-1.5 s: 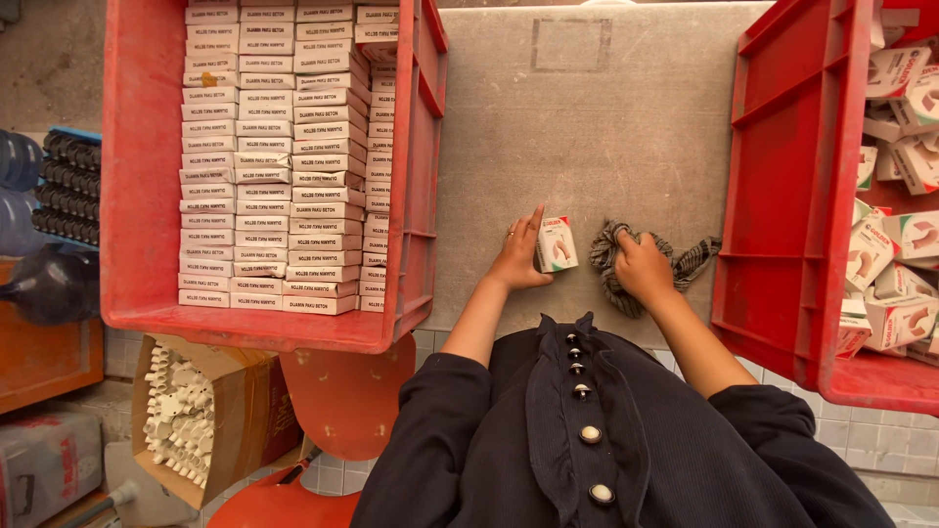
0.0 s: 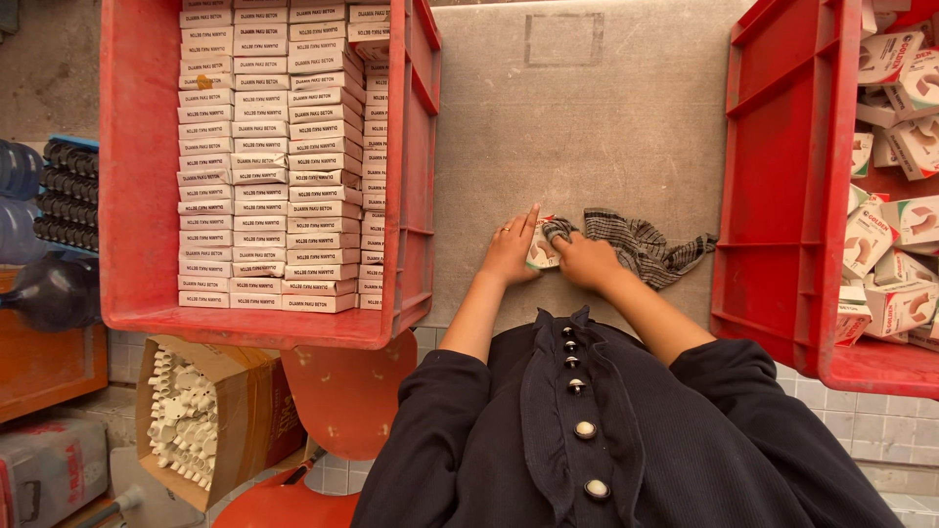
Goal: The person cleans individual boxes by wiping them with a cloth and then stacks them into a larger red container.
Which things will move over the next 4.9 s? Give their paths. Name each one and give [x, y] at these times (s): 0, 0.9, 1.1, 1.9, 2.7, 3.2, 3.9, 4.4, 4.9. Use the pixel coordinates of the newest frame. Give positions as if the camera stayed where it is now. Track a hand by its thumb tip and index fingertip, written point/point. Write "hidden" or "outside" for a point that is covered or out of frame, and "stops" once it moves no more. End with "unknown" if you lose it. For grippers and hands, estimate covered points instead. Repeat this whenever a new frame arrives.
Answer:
dark striped cloth: [643, 249] [626, 250] [621, 255] [546, 213] stops
small white printed box: [546, 245] [532, 246] [543, 236] [524, 189] [330, 50] [355, 36] [356, 37] [366, 44] [375, 75]
left hand: [542, 280]/[543, 203] [542, 287]/[523, 200] [542, 279]/[524, 198] [558, 247]/[493, 183] [305, 50]/[318, 58] [322, 19]/[332, 35] [324, 30]/[324, 34] [350, 64]/[341, 24] [382, 117]/[386, 69]
right hand: [562, 260]/[550, 246] [530, 251]/[536, 218] [527, 289]/[528, 256] [565, 203]/[547, 189] [321, 61]/[381, 45] [339, 26]/[405, 32] [334, 18]/[397, 27] [332, 54]/[390, 48] [339, 123]/[371, 100]

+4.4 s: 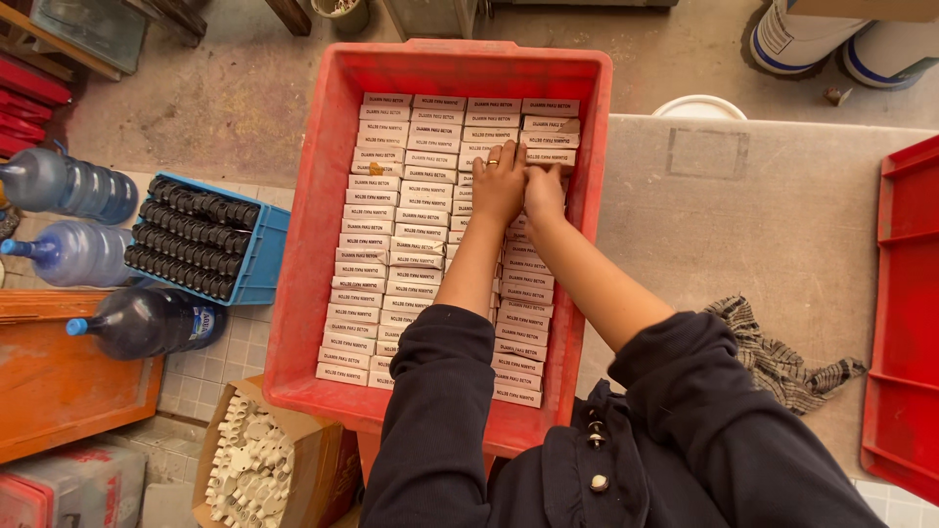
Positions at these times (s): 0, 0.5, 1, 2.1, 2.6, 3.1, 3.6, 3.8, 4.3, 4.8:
small white printed box: [552, 157] [556, 185] [555, 180] [550, 152] [551, 150] [553, 148] [551, 165] [552, 163] [545, 162] [548, 146]
left hand: [530, 172]/[532, 138] [541, 216]/[553, 174] [549, 163]/[553, 151] [534, 167]/[550, 138] [550, 177]/[561, 137] [542, 165]/[560, 135] [525, 189]/[548, 130] [541, 164]/[545, 158] [538, 186]/[536, 154] [535, 130]/[542, 124]
right hand: [524, 166]/[568, 160] [538, 235]/[554, 209] [539, 204]/[563, 213] [583, 134]/[553, 162] [576, 126]/[556, 153] [554, 131]/[549, 156] [549, 144]/[553, 163] [561, 141]/[560, 162] [557, 169]/[553, 178] [566, 150]/[549, 155]

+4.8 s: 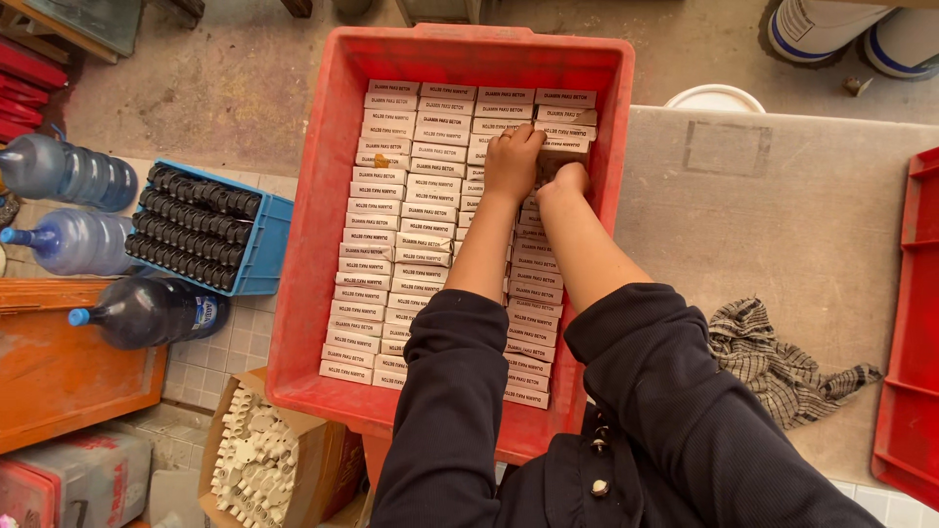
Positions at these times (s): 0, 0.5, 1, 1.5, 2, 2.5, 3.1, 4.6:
left hand: [551, 132]/[559, 126] [554, 155]/[568, 137] [550, 159]/[566, 130] [554, 165]/[560, 150] [541, 180]/[562, 140] [549, 174]/[566, 132] [554, 137]/[563, 132] [552, 179]/[563, 124]
right hand: [582, 153]/[564, 157] [564, 152]/[604, 141] [553, 144]/[608, 136] [557, 135]/[604, 128] [545, 132]/[597, 125] [556, 171]/[596, 174] [557, 152]/[573, 163] [537, 152]/[549, 138]

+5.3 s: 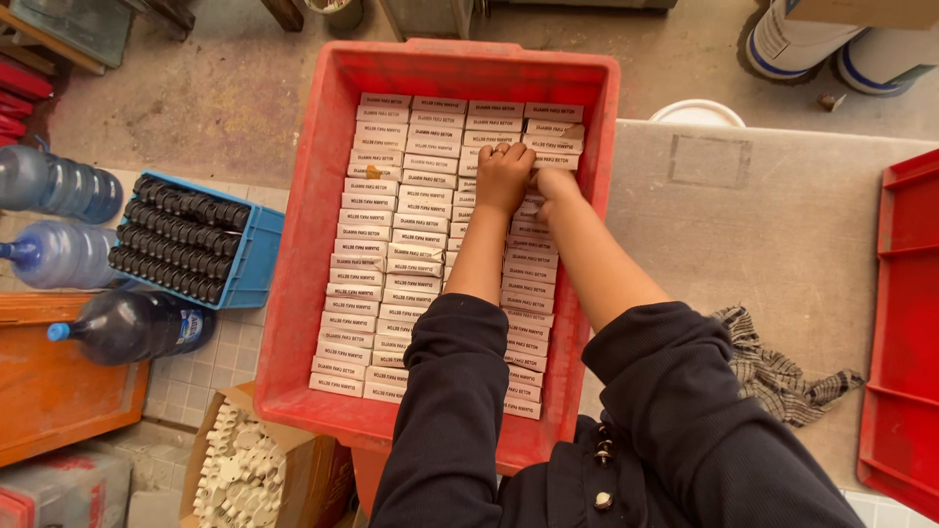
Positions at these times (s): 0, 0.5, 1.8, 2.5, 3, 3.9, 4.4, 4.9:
dark striped cloth: [778, 374] [778, 374] [778, 374] [778, 374] [778, 374] [798, 398] [778, 398] [784, 394]
small white printed box: hidden hidden hidden outside outside [674, 368] [676, 368] [667, 375]
left hand: [542, 153]/[539, 151] [535, 178]/[543, 135] outside outside outside [664, 412]/[664, 337] [670, 414]/[673, 333] [662, 414]/[666, 331]
right hand: [521, 182]/[530, 178] [522, 189]/[534, 192] outside outside outside [720, 371]/[714, 331] [676, 434]/[657, 397] [663, 384]/[652, 345]

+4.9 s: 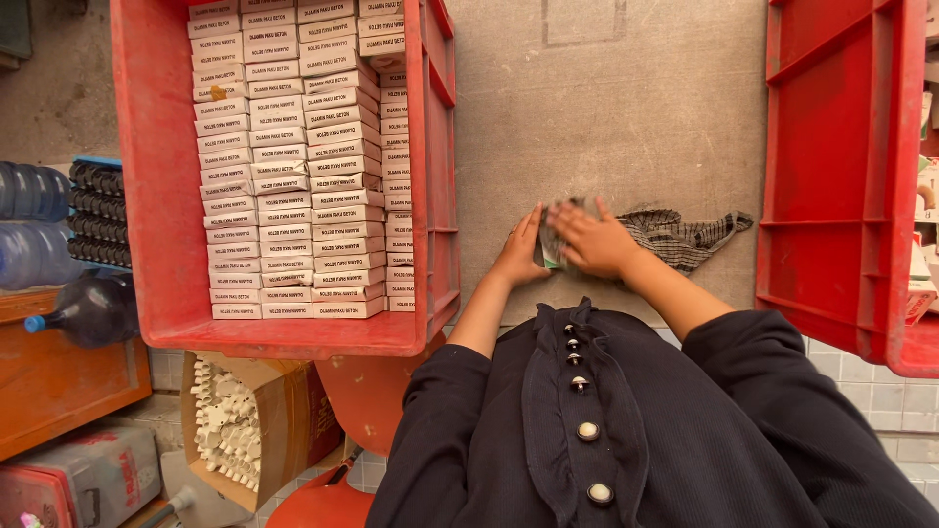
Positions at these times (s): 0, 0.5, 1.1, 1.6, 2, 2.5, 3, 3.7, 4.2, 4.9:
dark striped cloth: [660, 238] [663, 241] [663, 246] [656, 242] [658, 243] [673, 240] [663, 241] [666, 243] [673, 242] [679, 241]
small white printed box: [553, 243] [561, 244] [571, 246] [562, 241] [562, 242] [573, 241] [563, 251] [564, 253] [576, 245] [581, 228]
left hand: [555, 282]/[547, 200] [561, 284]/[543, 198] [588, 297]/[575, 196] [580, 287]/[555, 195] [585, 289]/[555, 196] [568, 283]/[565, 202] [570, 289]/[557, 206] [574, 290]/[546, 204] [587, 288]/[546, 198] [600, 272]/[563, 184]
right hand: [550, 253]/[538, 217] [561, 236]/[557, 203] [566, 281]/[563, 241] [567, 297]/[549, 270] [562, 273]/[546, 250] [582, 231]/[571, 214] [556, 270]/[554, 223] [556, 267]/[542, 229] [584, 233]/[575, 205] [569, 275]/[558, 240]

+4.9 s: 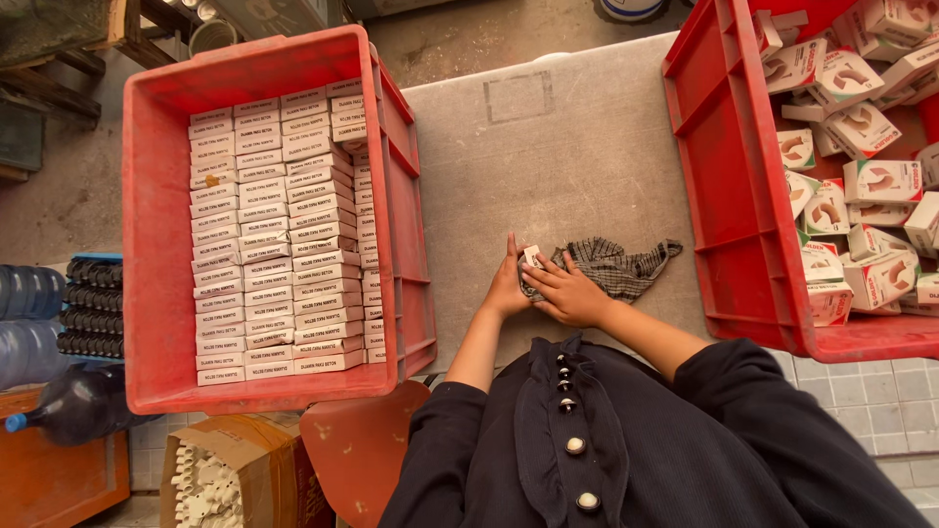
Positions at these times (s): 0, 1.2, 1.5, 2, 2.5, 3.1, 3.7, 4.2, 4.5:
small white printed box: [533, 265] [542, 262] [541, 275] [528, 277] [536, 279] [500, 252] [420, 203] [319, 161] [333, 147]
left hand: [554, 303]/[512, 229] [557, 305]/[525, 227] [547, 320]/[534, 238] [539, 312]/[518, 241] [543, 317]/[517, 242] [524, 287]/[474, 249] [449, 267]/[366, 223] [329, 169]/[293, 149] [337, 153]/[314, 123]
right hand: [527, 308]/[514, 278] [564, 294]/[540, 277] [580, 255]/[578, 231] [525, 305]/[517, 280] [530, 277]/[523, 249] [536, 265]/[538, 259] [473, 212]/[479, 193] [309, 175]/[353, 139] [308, 146]/[365, 128]

